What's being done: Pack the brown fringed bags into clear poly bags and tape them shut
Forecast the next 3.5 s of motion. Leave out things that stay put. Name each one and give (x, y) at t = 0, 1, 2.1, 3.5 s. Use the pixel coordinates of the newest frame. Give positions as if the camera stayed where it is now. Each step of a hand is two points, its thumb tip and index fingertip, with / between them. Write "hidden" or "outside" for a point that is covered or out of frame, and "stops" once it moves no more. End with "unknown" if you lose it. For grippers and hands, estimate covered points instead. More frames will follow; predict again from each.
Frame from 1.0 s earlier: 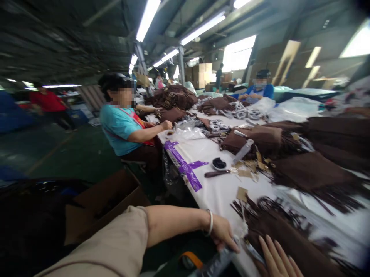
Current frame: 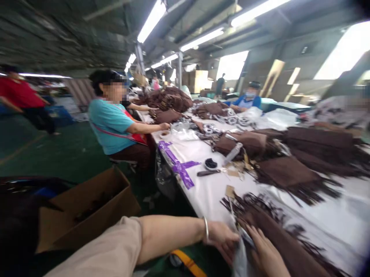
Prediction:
brown fringed bag with tag and wrapped strap: (280, 239) (311, 272) outside (307, 267)
left hand: (247, 239)/(247, 253) (247, 228)/(239, 235) (245, 222)/(236, 224) (227, 186)/(224, 184)
right hand: (254, 243)/(243, 227) (246, 259)/(256, 234) (254, 249)/(253, 243) (267, 271)/(255, 239)

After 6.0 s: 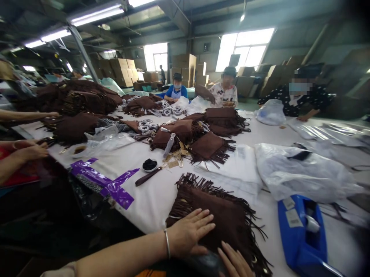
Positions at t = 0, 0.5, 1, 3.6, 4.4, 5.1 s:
brown fringed bag with tag and wrapped strap: (214, 219) (216, 218) (214, 215) (200, 197) (205, 213) (207, 213)
left hand: (209, 259)/(216, 228) (230, 261)/(235, 238) (239, 253)/(247, 240) (190, 190)/(198, 187) (210, 201)/(214, 195) (215, 218)/(222, 213)

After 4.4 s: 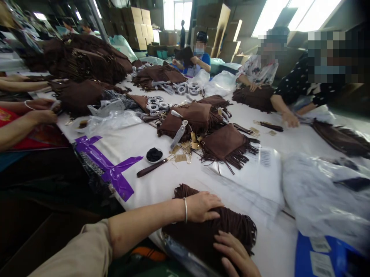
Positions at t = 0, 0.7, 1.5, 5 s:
brown fringed bag with tag and wrapped strap: (209, 229) (212, 233) (215, 241) hidden
clear poly bag with barcode: (250, 181) (250, 181) (250, 181) (270, 181)
left hand: (218, 218)/(224, 210) (222, 243)/(231, 238) (239, 230)/(242, 227) (260, 188)/(260, 189)
right hand: (227, 260)/(220, 246) (258, 218)/(258, 233) (272, 233)/(257, 218) (268, 201)/(265, 190)

